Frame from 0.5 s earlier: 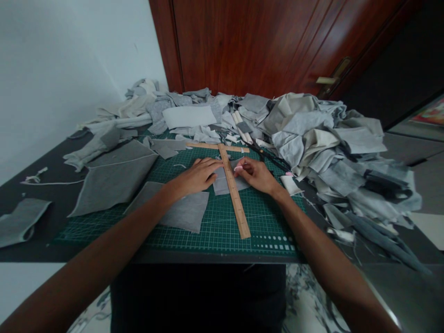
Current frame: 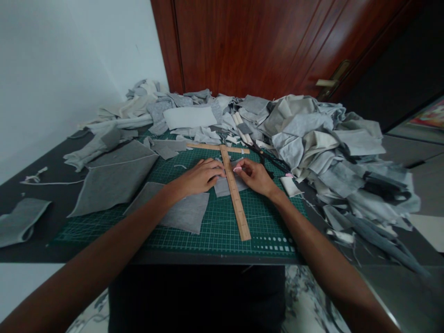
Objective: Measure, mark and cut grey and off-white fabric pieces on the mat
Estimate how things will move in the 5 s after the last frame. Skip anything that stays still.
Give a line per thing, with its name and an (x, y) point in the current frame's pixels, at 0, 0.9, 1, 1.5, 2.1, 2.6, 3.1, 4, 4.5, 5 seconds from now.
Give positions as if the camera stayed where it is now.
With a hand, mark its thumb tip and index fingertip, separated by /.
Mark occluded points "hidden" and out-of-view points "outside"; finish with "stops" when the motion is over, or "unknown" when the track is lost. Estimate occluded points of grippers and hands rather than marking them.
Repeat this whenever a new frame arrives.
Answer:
wide wooden ruler: (234, 191) (238, 192) (237, 192) (238, 191) (237, 191) (238, 192) (237, 192) (209, 198) (186, 183) (185, 184)
pink tailor's chalk: (237, 169) (237, 166) (238, 165) (232, 163) (228, 163) (227, 164) (236, 181) (242, 170) (227, 159) (227, 159)
left hand: (218, 177)/(225, 179) (226, 178)/(230, 172) (226, 178)/(231, 172) (225, 178)/(230, 173) (225, 178)/(228, 174) (225, 178)/(228, 175) (225, 178)/(230, 176) (218, 172)/(222, 179) (189, 160)/(198, 157) (219, 174)/(217, 164)
right hand: (235, 169)/(236, 172) (236, 166)/(237, 170) (237, 165)/(238, 168) (231, 162)/(233, 164) (229, 162)/(230, 164) (228, 164)/(230, 165) (238, 179)/(240, 182) (243, 169)/(240, 162) (266, 169)/(275, 162) (264, 170)/(274, 165)

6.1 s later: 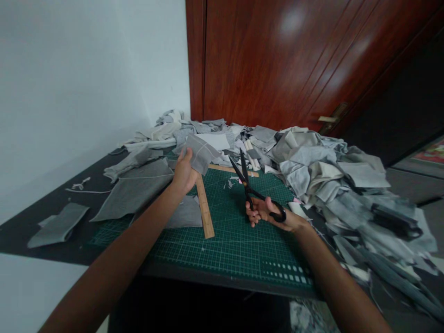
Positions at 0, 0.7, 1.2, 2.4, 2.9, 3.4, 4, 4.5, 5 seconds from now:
small grey fabric piece with chalk lines: (199, 154) (219, 166) (218, 167) (218, 169) (217, 168) (215, 166) stops
black tailor's scissors: (249, 191) (245, 194) (243, 196) (243, 196) (243, 195) (240, 194) stops
left hand: (192, 145)/(194, 143) (216, 157)/(215, 157) (220, 161)/(212, 153) (219, 162)/(210, 155) (219, 161)/(209, 153) (217, 160)/(208, 153) (214, 160)/(205, 155) stops
right hand: (267, 199)/(247, 210) (265, 203)/(244, 215) (263, 211)/(239, 217) (263, 207)/(239, 215) (257, 206)/(240, 216) (252, 209)/(244, 216) (250, 212)/(243, 217) (247, 213)/(246, 219) (244, 214)/(245, 220)

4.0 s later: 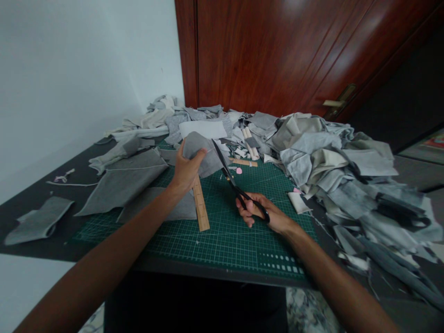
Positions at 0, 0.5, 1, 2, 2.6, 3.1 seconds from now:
small grey fabric piece with chalk lines: (206, 154) (205, 154) (205, 154) (203, 153) (208, 156) (215, 165)
left hand: (207, 148)/(197, 143) (207, 147)/(197, 144) (206, 147)/(198, 144) (207, 148)/(198, 147) (214, 152)/(205, 149) (224, 163)/(217, 153)
right hand: (246, 204)/(239, 210) (243, 205)/(242, 212) (239, 207)/(241, 212) (239, 206)/(242, 212) (258, 204)/(239, 216) (259, 201)/(238, 211)

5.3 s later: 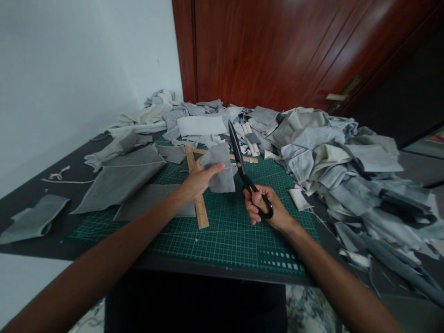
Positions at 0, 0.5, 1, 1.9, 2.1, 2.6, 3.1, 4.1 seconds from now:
black tailor's scissors: (242, 173) (272, 158) (246, 170) (242, 172) (241, 171) stops
left hand: (228, 165)/(222, 158) (224, 157)/(222, 156) (224, 156)/(220, 154) (226, 162)/(222, 159) (225, 162)/(222, 156) (225, 161)/(222, 147) (227, 166)/(222, 154) (230, 169)/(227, 157)
right hand: (252, 195)/(249, 203) (259, 179)/(260, 179) (240, 196)/(249, 187) (239, 201)/(245, 191) (238, 203)/(245, 191) (238, 202)/(246, 192) (240, 205)/(244, 194) (241, 207)/(243, 197)

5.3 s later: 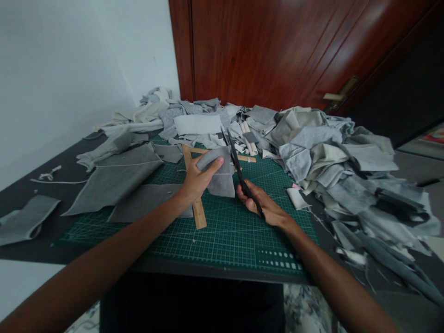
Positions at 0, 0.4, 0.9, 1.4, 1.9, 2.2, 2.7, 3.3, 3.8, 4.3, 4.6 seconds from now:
left hand: (225, 159)/(221, 161) (224, 158)/(222, 161) (223, 158)/(221, 160) (223, 158)/(220, 163) (223, 158)/(221, 161) (223, 158)/(220, 164) (224, 158)/(220, 161) (220, 155)/(217, 157) (217, 152)/(214, 154) (224, 158)/(222, 158) (225, 160)/(224, 159)
right hand: (248, 202)/(241, 199) (249, 204)/(241, 201) (247, 204)/(239, 204) (246, 204)/(237, 204) (243, 204)/(238, 205) (242, 205)/(239, 205) (235, 203)/(238, 204) (249, 201)/(237, 203) (251, 198)/(238, 201) (235, 197)/(239, 200) (231, 198)/(240, 200)

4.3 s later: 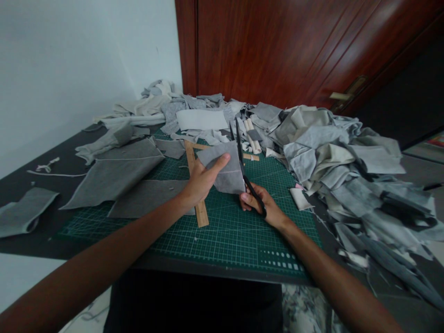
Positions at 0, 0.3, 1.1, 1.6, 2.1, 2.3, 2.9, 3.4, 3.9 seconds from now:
small grey fabric piece with chalk lines: (225, 167) (228, 168) (236, 169) (244, 174) (242, 170) (240, 159) (217, 135) (208, 128) (219, 137)
black tailor's scissors: (243, 170) (247, 169) (259, 160) (275, 154) (265, 157) (267, 156) (238, 181) stops
left hand: (229, 155)/(226, 155) (230, 157)/(229, 156) (233, 160)/(231, 160) (245, 176)/(236, 187) (239, 163)/(230, 173) (235, 156)/(228, 166) (216, 136)/(210, 145) (208, 131)/(203, 141) (216, 137)/(216, 149)
right hand: (240, 195)/(242, 199) (236, 197)/(244, 199) (250, 183)/(256, 191) (264, 175)/(271, 186) (258, 180)/(265, 188) (260, 179)/(259, 183) (255, 199)/(231, 208) stops

